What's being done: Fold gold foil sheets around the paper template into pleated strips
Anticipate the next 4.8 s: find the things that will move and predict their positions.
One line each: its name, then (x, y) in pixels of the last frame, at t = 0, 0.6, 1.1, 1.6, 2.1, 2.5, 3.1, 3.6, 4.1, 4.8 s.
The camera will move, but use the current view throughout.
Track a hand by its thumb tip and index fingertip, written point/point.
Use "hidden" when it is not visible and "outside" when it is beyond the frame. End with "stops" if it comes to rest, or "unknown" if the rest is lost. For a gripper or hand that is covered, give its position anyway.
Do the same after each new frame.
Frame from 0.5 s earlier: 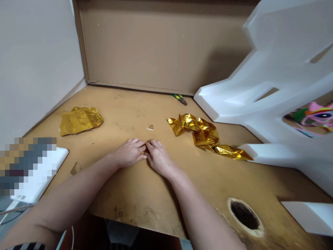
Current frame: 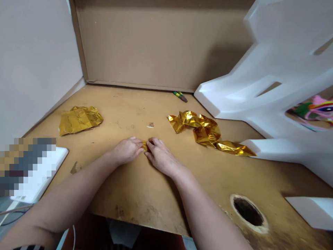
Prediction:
left hand: (143, 149)/(144, 148) (135, 142)/(133, 145) (141, 148)/(142, 144) (143, 149)/(143, 147) (143, 148)/(143, 147) (142, 148)/(143, 146) (141, 148)/(141, 146) (140, 148)/(137, 147) (136, 147)/(133, 143) (136, 147)/(132, 143)
right hand: (145, 151)/(144, 147) (151, 150)/(150, 149) (151, 150)/(151, 148) (149, 149)/(149, 148) (143, 151)/(140, 146) (138, 154)/(140, 142) (138, 154)/(140, 143) (141, 153)/(144, 144) (144, 153)/(149, 146) (148, 149)/(151, 145)

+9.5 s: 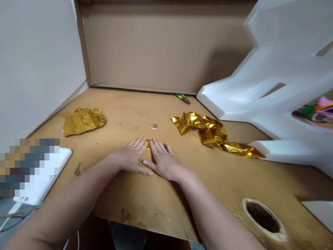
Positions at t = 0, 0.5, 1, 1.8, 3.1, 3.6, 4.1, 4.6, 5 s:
left hand: (153, 174)/(147, 143) (151, 173)/(143, 142) (150, 172)/(144, 142) (136, 145)/(139, 143) (136, 140)/(136, 143) (134, 136)/(135, 140) (133, 138)/(135, 141) stops
right hand: (141, 159)/(147, 141) (140, 160)/(149, 142) (138, 157)/(145, 141) (154, 148)/(149, 144) (157, 143)/(153, 146) (157, 143)/(151, 143) stops

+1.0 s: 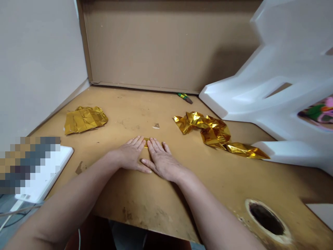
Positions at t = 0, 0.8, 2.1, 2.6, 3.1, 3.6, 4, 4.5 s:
left hand: (151, 172)/(145, 141) (137, 145)/(140, 143) (138, 139)/(137, 142) (136, 136)/(137, 139) (135, 137)/(137, 141) (135, 138)/(137, 141) (135, 139)/(136, 143) (137, 140)/(136, 144)
right hand: (140, 156)/(146, 141) (156, 148)/(151, 143) (158, 142)/(155, 145) (159, 142)/(153, 142) (158, 143)/(152, 144) stops

